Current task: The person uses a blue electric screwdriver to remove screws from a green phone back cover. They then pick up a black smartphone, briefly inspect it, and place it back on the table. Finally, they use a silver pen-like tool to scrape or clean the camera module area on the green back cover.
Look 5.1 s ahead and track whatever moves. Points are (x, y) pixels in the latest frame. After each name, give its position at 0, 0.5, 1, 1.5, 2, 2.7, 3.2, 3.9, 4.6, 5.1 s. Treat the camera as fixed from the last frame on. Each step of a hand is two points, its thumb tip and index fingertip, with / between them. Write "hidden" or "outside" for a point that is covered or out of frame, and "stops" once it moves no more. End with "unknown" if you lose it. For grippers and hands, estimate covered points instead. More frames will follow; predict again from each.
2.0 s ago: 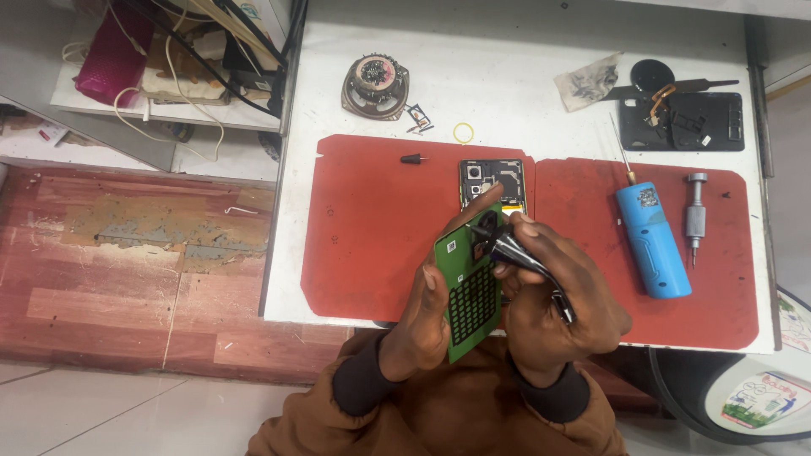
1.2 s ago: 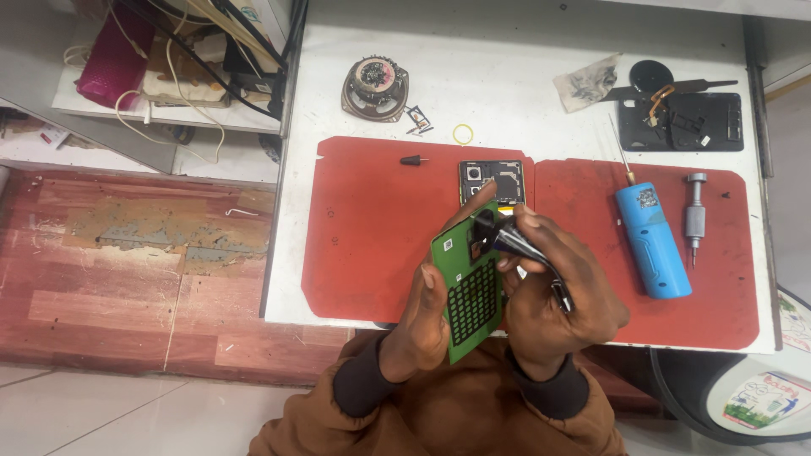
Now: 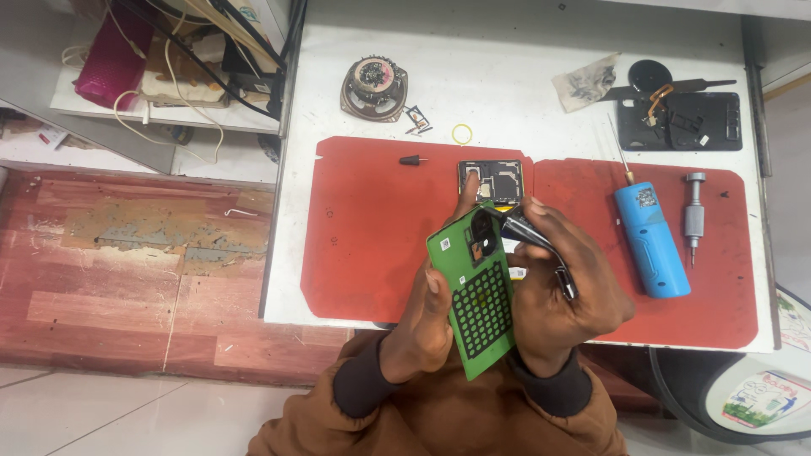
green phone back cover: (473, 293) (473, 293) (473, 291) (476, 293) (477, 293) (474, 292) (473, 292) (476, 261) (526, 234) (498, 232)
black and silver glue tube: (537, 241) (529, 245) (527, 249) (546, 238) (543, 238) (551, 236) (547, 236) (610, 237) (660, 181) (592, 185)
left hand: (432, 271)/(472, 191) (436, 271)/(475, 186) (436, 274)/(480, 195) (435, 276)/(474, 185) (434, 279)/(476, 184) (427, 274)/(476, 183) (427, 273)/(476, 183) (455, 305)/(402, 174) (410, 153)/(530, 157) (452, 183)/(542, 141)
right hand: (546, 227)/(543, 204) (542, 231)/(536, 209) (537, 232)/(533, 214) (550, 222)/(555, 205) (551, 223)/(552, 206) (557, 224)/(556, 206) (559, 231)/(555, 201) (623, 239)/(616, 213) (672, 189)/(664, 151) (606, 190)/(589, 159)

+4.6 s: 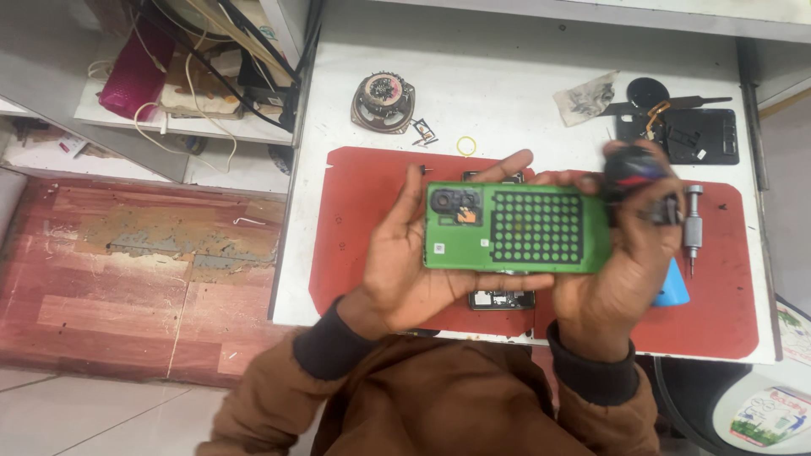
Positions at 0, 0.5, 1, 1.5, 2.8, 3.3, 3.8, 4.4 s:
green phone back cover: (516, 228) (490, 227) (476, 210) (490, 225) (486, 219) stops
black and silver glue tube: (637, 180) (575, 182) (551, 215) (481, 245) (460, 254) (467, 252) stops
left hand: (409, 154)/(518, 156) (446, 180)/(529, 143) (463, 164)/(536, 135) (487, 180)/(553, 167) (475, 171)/(529, 156) (485, 183)/(548, 160) (480, 178)/(538, 155) (479, 179)/(540, 157)
right hand: (648, 186)/(641, 153) (587, 186)/(572, 159) (549, 213)/(551, 187) (480, 238)/(478, 212) (477, 255)/(459, 224) (483, 251)/(467, 226) (486, 254)/(465, 228) (487, 252)/(470, 223)

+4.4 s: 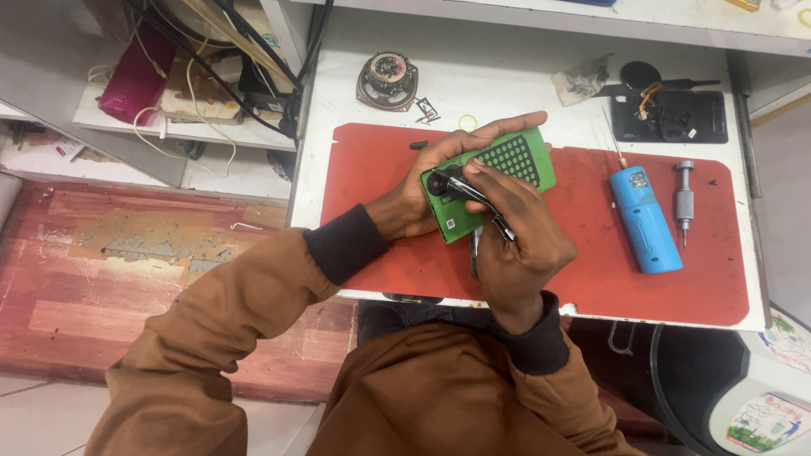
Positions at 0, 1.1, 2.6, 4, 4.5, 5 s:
black and silver glue tube: (475, 195) (483, 185) (502, 178) (519, 169) (520, 168) (514, 171)
left hand: (484, 136)/(539, 120) (486, 121)/(542, 111) (473, 103)/(541, 106) (472, 105)/(541, 104) (477, 104)/(541, 108) (469, 108)/(537, 108)
right hand: (492, 200)/(477, 163) (491, 186)/(483, 154) (508, 182)/(503, 149) (521, 171)/(521, 142) stops

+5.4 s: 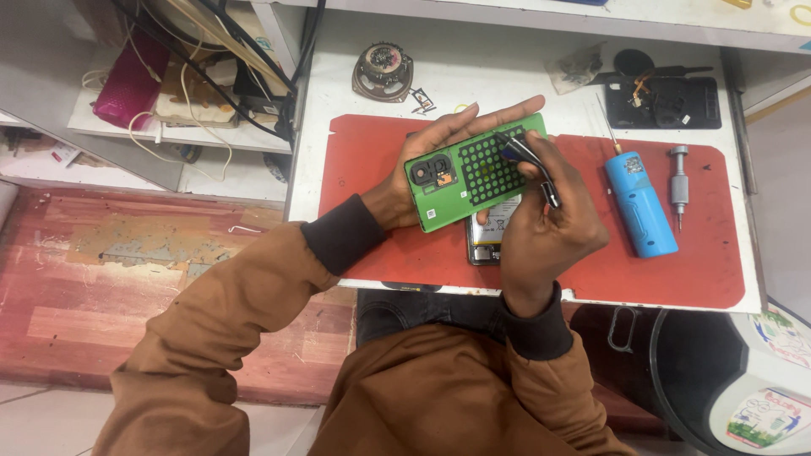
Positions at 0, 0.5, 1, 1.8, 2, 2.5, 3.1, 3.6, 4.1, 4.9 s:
green phone back cover: (478, 171) (477, 168) (476, 168) (474, 170) (474, 171) (473, 174) (466, 184) stops
black and silver glue tube: (530, 158) (518, 162) (527, 156) (531, 156) (535, 157) (552, 157) (547, 162) (544, 158) (539, 163) (556, 157)
left hand: (467, 105)/(534, 106) (472, 96)/(540, 100) (466, 99)/(535, 99) (470, 97)/(539, 106) (470, 99)/(536, 109) (481, 123)/(528, 98) stops
right hand: (529, 161)/(536, 133) (526, 166)/(526, 134) (533, 161)/(536, 131) (537, 165)/(543, 131) (540, 164)/(547, 132) (555, 158)/(565, 134) (546, 161)/(549, 134) (550, 162)/(551, 131) (548, 166)/(547, 134) (554, 157)/(558, 135)

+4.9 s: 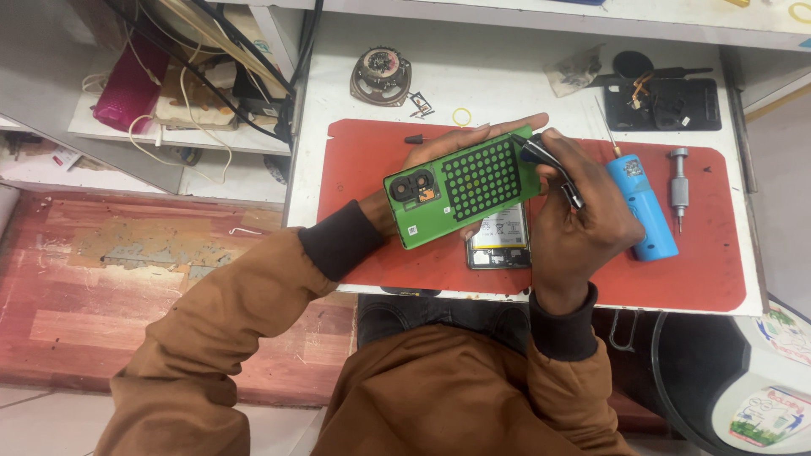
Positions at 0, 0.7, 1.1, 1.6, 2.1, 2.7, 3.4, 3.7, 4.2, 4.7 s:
green phone back cover: (464, 186) (463, 187) (462, 188) (462, 187) (462, 186) (465, 156) (471, 179) stops
black and silver glue tube: (551, 160) (554, 160) (564, 156) (567, 156) (568, 154) (596, 156) (529, 149) (517, 152) (520, 155) (524, 156)
left hand: (478, 126)/(533, 123) (483, 124)/(541, 121) (484, 128)/(543, 124) (485, 126)/(544, 123) (484, 122)/(539, 121) (471, 116)/(496, 78) (446, 110)/(527, 107) (449, 110)/(527, 113) stops
right hand: (550, 160)/(553, 138) (556, 160)/(562, 134) (563, 156)/(569, 133) (567, 153)/(574, 131) (567, 150)/(578, 128) (593, 153)/(606, 128) (532, 146)/(541, 111) (519, 153)/(527, 118) (523, 152)/(530, 123) (531, 153)/(533, 124)

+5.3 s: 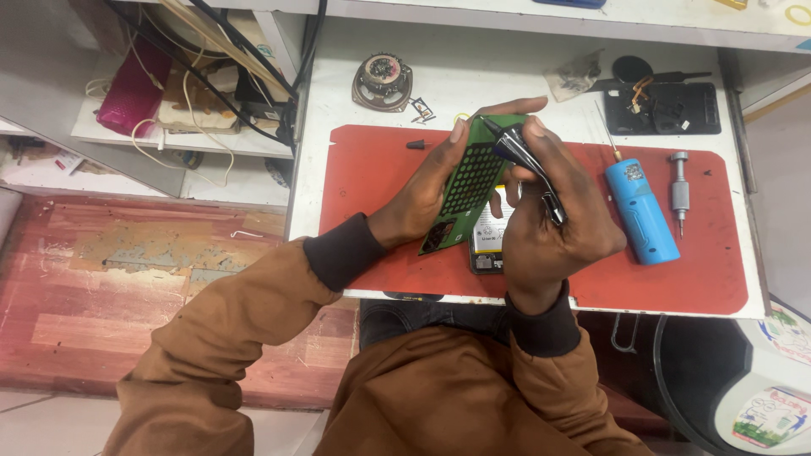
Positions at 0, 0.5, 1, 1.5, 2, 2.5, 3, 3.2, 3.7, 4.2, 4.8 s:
green phone back cover: (470, 182) (470, 182) (472, 183) (473, 167) (515, 167) (512, 173) (511, 175) stops
black and silver glue tube: (526, 160) (530, 160) (537, 160) (567, 159) (569, 158) (546, 168) (550, 168) (548, 170) (554, 172) (558, 167) (569, 162)
left hand: (454, 119)/(529, 111) (454, 117)/(528, 110) (456, 121)/(531, 113) (437, 134)/(503, 78) (484, 172)/(514, 78) (483, 178)/(520, 97) (480, 175)/(522, 105) (481, 178)/(526, 113) stops
right hand: (537, 162)/(540, 129) (540, 167)/(545, 128) (546, 164)/(555, 128) (562, 153)/(577, 128) (562, 152)/(574, 128) (549, 156)/(557, 136) (553, 158)/(560, 136) (551, 160)/(560, 139) (558, 156)/(565, 135) (563, 158)/(568, 134) (575, 155)/(582, 128)

